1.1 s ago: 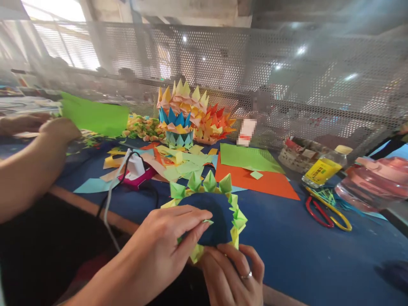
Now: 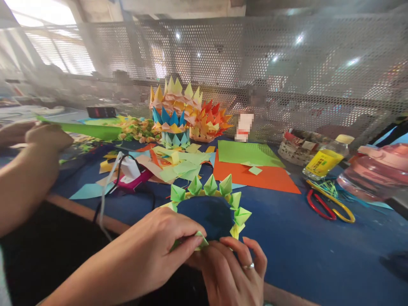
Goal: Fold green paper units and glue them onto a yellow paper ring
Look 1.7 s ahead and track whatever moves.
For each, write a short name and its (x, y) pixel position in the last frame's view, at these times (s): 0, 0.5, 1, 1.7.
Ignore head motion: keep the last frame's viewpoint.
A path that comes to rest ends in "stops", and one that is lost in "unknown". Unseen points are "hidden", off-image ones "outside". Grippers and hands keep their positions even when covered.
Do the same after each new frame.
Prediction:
green folded paper unit: (201, 239) (200, 240) (199, 245) (211, 235)
yellow paper ring with green spikes: (207, 212) (206, 214) (205, 220) (187, 224)

